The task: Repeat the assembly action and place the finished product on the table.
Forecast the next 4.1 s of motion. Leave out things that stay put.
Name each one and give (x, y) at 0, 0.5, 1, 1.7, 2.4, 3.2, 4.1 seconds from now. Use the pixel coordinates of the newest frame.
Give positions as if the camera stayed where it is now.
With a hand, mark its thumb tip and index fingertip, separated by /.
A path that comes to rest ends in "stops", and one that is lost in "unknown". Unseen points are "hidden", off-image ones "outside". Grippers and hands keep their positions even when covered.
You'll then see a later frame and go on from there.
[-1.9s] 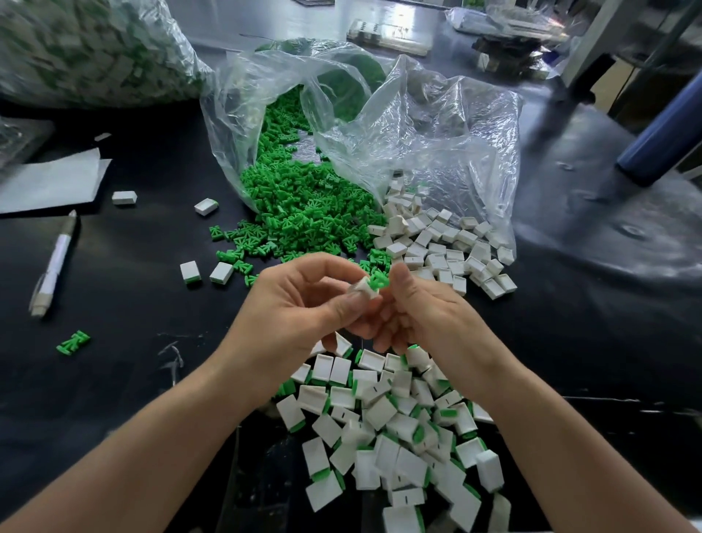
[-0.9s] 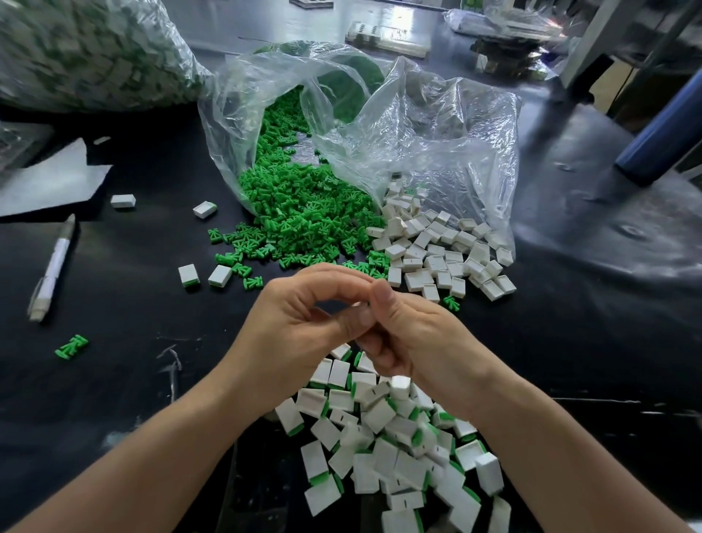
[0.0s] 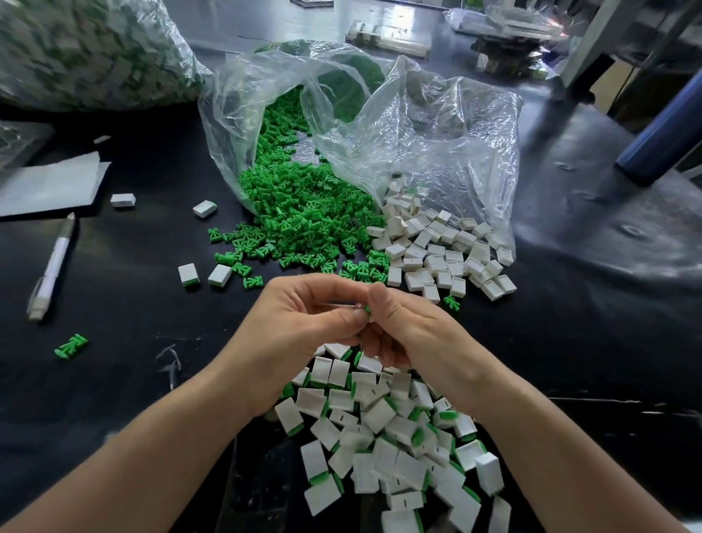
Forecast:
green plastic clip: (366, 310) hidden hidden hidden (370, 296) hidden hidden
left hand: (369, 317)/(384, 306) (369, 314)/(386, 295) (361, 314)/(380, 302) (361, 309)/(382, 300) (372, 303)/(394, 289) (371, 321)/(383, 299) (414, 334)/(394, 333)
right hand: (371, 283)/(315, 307) (358, 284)/(323, 300) (355, 284)/(310, 282) (355, 279)/(309, 277) (371, 273)/(357, 339) (346, 278)/(314, 295) (407, 259)/(403, 262)

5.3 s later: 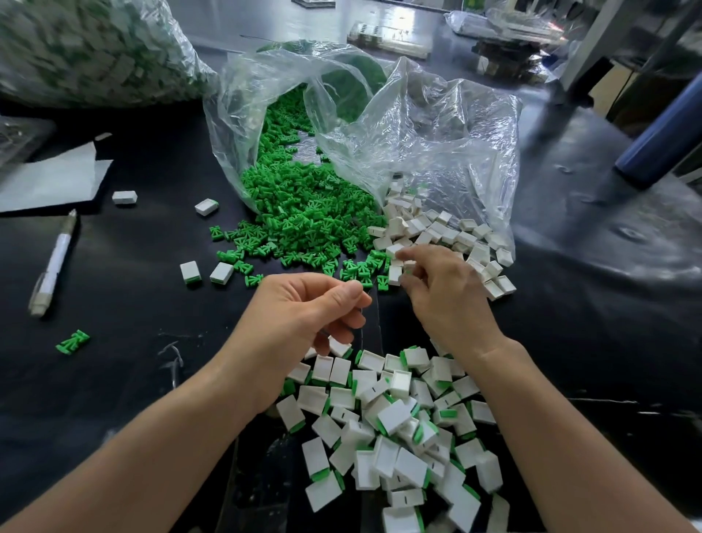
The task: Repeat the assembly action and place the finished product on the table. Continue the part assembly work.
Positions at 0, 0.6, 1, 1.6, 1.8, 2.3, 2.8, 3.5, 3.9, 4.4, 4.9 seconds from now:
white plastic housing: (395, 275) (398, 278) (404, 286) (388, 276) (361, 291) (352, 295) (355, 300) (359, 302) (364, 302) (369, 320) (368, 306)
green plastic clip: hidden hidden hidden (393, 274) (365, 293) (380, 281) (365, 293) (365, 298) (366, 299) (372, 300) (378, 302)
left hand: (364, 288)/(377, 310) (366, 292)/(379, 313) (367, 294)/(380, 316) (358, 290)/(365, 278) (364, 292)/(366, 275) (361, 302)/(363, 288) (365, 303)/(369, 296) (365, 306)/(370, 296) (366, 308)/(373, 306) (378, 333)/(379, 331) (371, 311)/(379, 312)
right hand: (399, 270)/(392, 248) (392, 284)/(389, 263) (388, 290)/(396, 271) (381, 278)/(382, 245) (358, 301)/(350, 264) (378, 274)/(379, 265) (363, 284)/(365, 278) (363, 290)/(366, 308) (367, 293)/(376, 321) (366, 315)/(379, 336) (379, 290)/(388, 333)

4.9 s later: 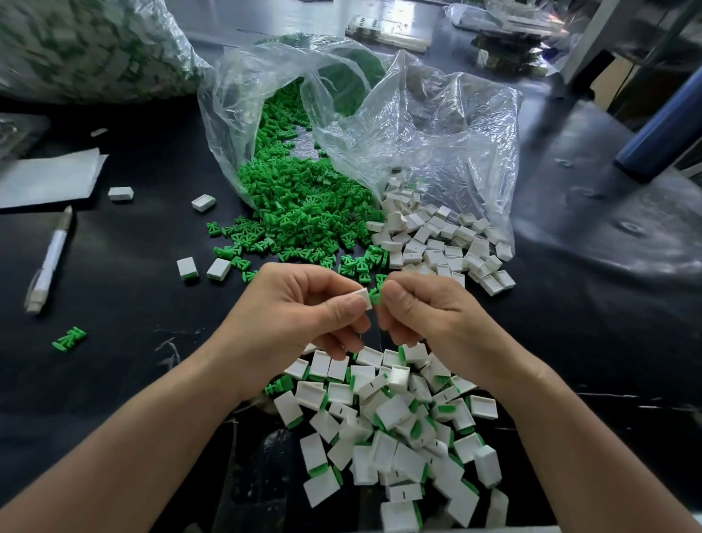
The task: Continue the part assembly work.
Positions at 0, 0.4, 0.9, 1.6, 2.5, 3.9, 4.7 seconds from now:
left hand: (368, 306)/(377, 307) (371, 308)/(379, 305) (387, 302)/(395, 285) (371, 299)/(387, 288) (369, 307)/(389, 291) (370, 311)/(375, 297) (377, 295)/(382, 312)
right hand: (377, 285)/(385, 328) (366, 292)/(382, 331) (377, 258)/(335, 326) (376, 264)/(324, 297) (360, 270)/(315, 285) (363, 284)/(369, 295) (408, 269)/(409, 252)

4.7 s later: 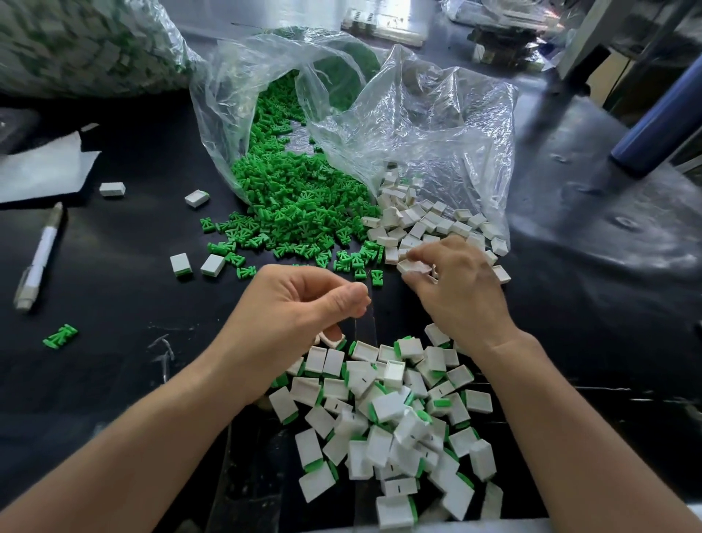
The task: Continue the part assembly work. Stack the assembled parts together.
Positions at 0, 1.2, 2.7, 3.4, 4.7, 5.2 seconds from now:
white plastic housing: (414, 267) (347, 290) (345, 295) (344, 290) (360, 297) (359, 298)
green plastic clip: (376, 277) (376, 277) (362, 290) (357, 288) (373, 295) (368, 296)
left hand: (371, 290)/(376, 307) (349, 296)/(358, 285) (359, 301)/(363, 290) (360, 298)/(363, 286) (366, 311)/(376, 296) (377, 306)/(391, 284)
right hand: (403, 264)/(404, 248) (380, 267)/(373, 257) (360, 290)/(358, 281) (357, 285)/(361, 309) (373, 245)/(329, 309) (369, 271)/(329, 328)

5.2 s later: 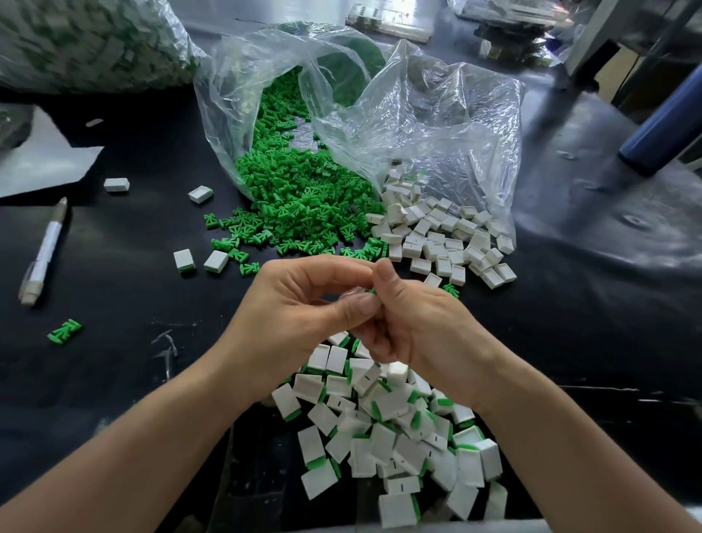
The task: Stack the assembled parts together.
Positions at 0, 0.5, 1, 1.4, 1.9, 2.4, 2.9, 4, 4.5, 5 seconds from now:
white plastic housing: (420, 266) (420, 266) (420, 266) (420, 266) (420, 266) (420, 266) (420, 266) (420, 266) (416, 268) (349, 291)
left hand: (381, 303)/(395, 281) (377, 295)/(390, 285) (377, 309)/(387, 285) (367, 301)/(388, 283) (366, 306)/(382, 292) (366, 303)/(382, 285) (362, 302)/(380, 292) (391, 305)/(392, 316) (350, 268)/(361, 283) (366, 299)/(371, 275)
right hand: (373, 267)/(333, 325) (371, 264)/(329, 309) (365, 267)/(347, 325) (369, 271)/(342, 320) (357, 271)/(323, 294) (350, 271)/(314, 279) (345, 268)/(318, 287) (440, 231)/(434, 242) (412, 262)/(419, 262) (354, 292)/(350, 283)

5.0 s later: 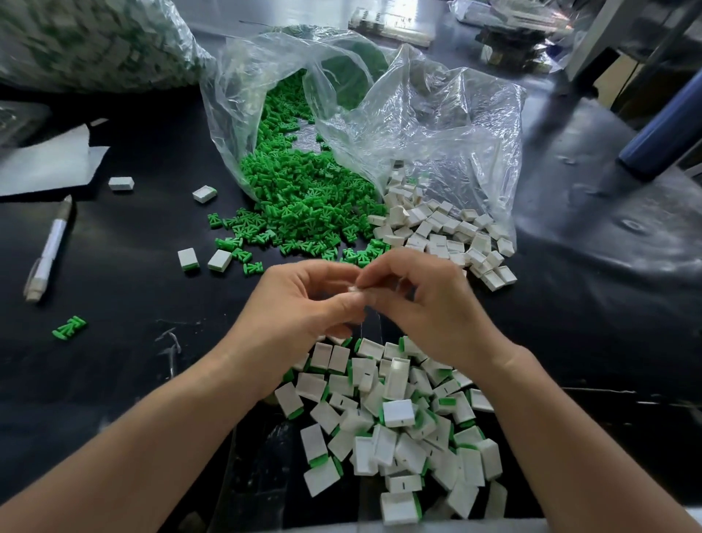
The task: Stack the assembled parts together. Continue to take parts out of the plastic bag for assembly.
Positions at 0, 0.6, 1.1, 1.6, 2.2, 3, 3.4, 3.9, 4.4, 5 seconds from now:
green plastic clip: (368, 271) (370, 271) (388, 262) (374, 276) (372, 280) (370, 280) (373, 279) (368, 277) (371, 280) (366, 291)
left hand: (369, 299)/(374, 275) (363, 295)/(367, 290) (356, 296)/(361, 283) (358, 293)/(366, 273) (371, 293)/(375, 281) (368, 292)/(373, 277) (369, 289)/(375, 277) (367, 290)/(372, 274) (368, 293)/(373, 285) (366, 303)/(365, 298)
right hand: (357, 292)/(353, 283) (362, 272)/(357, 247) (385, 248)/(378, 251) (371, 276)/(366, 269) (370, 275)/(362, 271) (363, 286)/(359, 285) (366, 283)/(362, 280) (369, 272)/(370, 295) (374, 264)/(378, 299) (368, 285)/(374, 308)

